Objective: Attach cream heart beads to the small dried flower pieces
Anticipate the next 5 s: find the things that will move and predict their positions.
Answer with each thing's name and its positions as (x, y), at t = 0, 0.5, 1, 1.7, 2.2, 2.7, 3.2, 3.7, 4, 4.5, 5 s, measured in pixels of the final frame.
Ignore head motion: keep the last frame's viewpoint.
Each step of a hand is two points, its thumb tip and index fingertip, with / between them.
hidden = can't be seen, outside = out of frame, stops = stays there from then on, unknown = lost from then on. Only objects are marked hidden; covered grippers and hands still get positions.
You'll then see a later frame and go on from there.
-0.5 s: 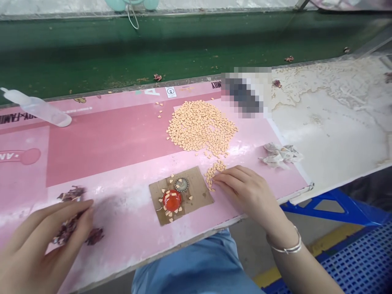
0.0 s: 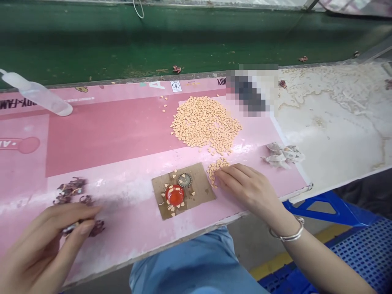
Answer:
small dark dried flower piece: (72, 228) (99, 214) (128, 219) (154, 227) (162, 222) (140, 140) (131, 69) (159, 75) stops
small dark dried flower piece: hidden hidden hidden hidden hidden hidden hidden (95, 227) (95, 227) (99, 223) (116, 228)
cream heart bead: hidden (189, 192) (180, 192) (170, 219) (171, 220) hidden hidden hidden hidden hidden hidden
cream heart bead: hidden hidden hidden hidden hidden hidden hidden hidden hidden (211, 187) (180, 195)
left hand: (85, 221)/(94, 213) (107, 224)/(109, 202) (136, 220)/(129, 214) (152, 228)/(158, 221) (161, 221)/(161, 217) (116, 143)/(114, 141) (128, 61)/(121, 63) (117, 147)/(112, 151) (73, 217)/(78, 211) (88, 240)/(97, 217) (118, 226)/(125, 215)
right hand: (223, 177)/(213, 177) (196, 188)/(186, 191) (187, 194)/(179, 196) (175, 216)/(167, 222) (173, 234)/(159, 226) (240, 171)/(240, 174) (233, 164)/(228, 171) (232, 166)/(230, 174) (231, 169)/(232, 179) (212, 185)/(238, 202) (189, 193)/(206, 221)

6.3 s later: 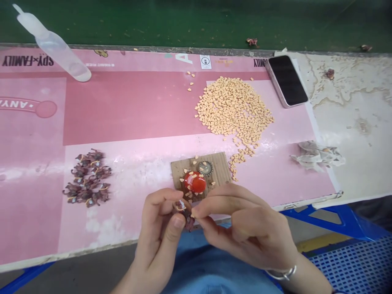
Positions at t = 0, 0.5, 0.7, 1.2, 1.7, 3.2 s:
small dark dried flower piece: (184, 212) (196, 207) (191, 165) (174, 19) (195, 18) (195, 18)
cream heart bead: (193, 215) (207, 207) hidden hidden hidden hidden
left hand: (176, 212)/(180, 197) (196, 208)/(198, 200) unknown
right hand: (197, 209)/(225, 255) (207, 212)/(222, 246) (265, 180)/(277, 195) (261, 160)/(253, 159) (262, 161)/(263, 166) (208, 180)/(214, 201)

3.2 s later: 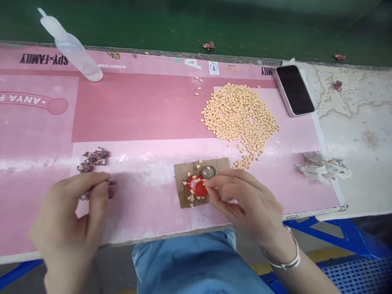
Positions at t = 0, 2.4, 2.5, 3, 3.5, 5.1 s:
small dark dried flower piece: hidden hidden (181, 48) (185, 23) stops
cream heart bead: hidden hidden hidden (248, 187) (235, 190) (210, 197)
right hand: (211, 185)/(217, 206) (249, 187)/(240, 188) (250, 190)/(236, 190) (254, 187)/(258, 201) (241, 186)/(259, 208) (217, 192)/(244, 226)

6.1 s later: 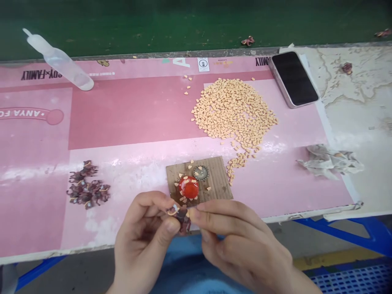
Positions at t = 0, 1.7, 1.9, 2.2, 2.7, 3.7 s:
small dark dried flower piece: hidden hidden hidden (106, 190) (114, 184) (102, 190)
right hand: (206, 219)/(203, 256) (241, 173)/(236, 174) (239, 175)/(234, 177) (252, 174)/(249, 173) (250, 174)/(246, 182) (204, 189)/(203, 207)

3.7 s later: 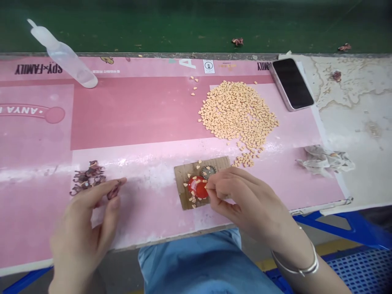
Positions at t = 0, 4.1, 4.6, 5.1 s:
small dark dried flower piece: (114, 192) (230, 33) stops
cream heart bead: hidden (251, 182) (233, 227) (214, 253)
right hand: (216, 188)/(218, 207) (263, 181)/(254, 187) (242, 213)/(239, 225) (214, 242)/(213, 254)

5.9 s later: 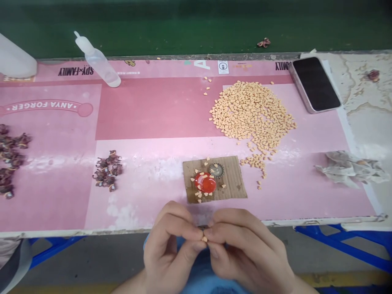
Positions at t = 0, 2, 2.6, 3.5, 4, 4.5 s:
cream heart bead: (205, 238) (221, 238) (207, 235) (240, 209) hidden hidden
left hand: (205, 241)/(197, 243) (179, 233)/(187, 234) (192, 229)/(202, 236) (155, 207)/(161, 207) (159, 213)/(169, 213) unknown
right hand: (204, 232)/(198, 238) (235, 219)/(228, 236) (216, 233)/(208, 238) (245, 207)/(241, 214) (246, 213)/(240, 218) (215, 233)/(205, 236)

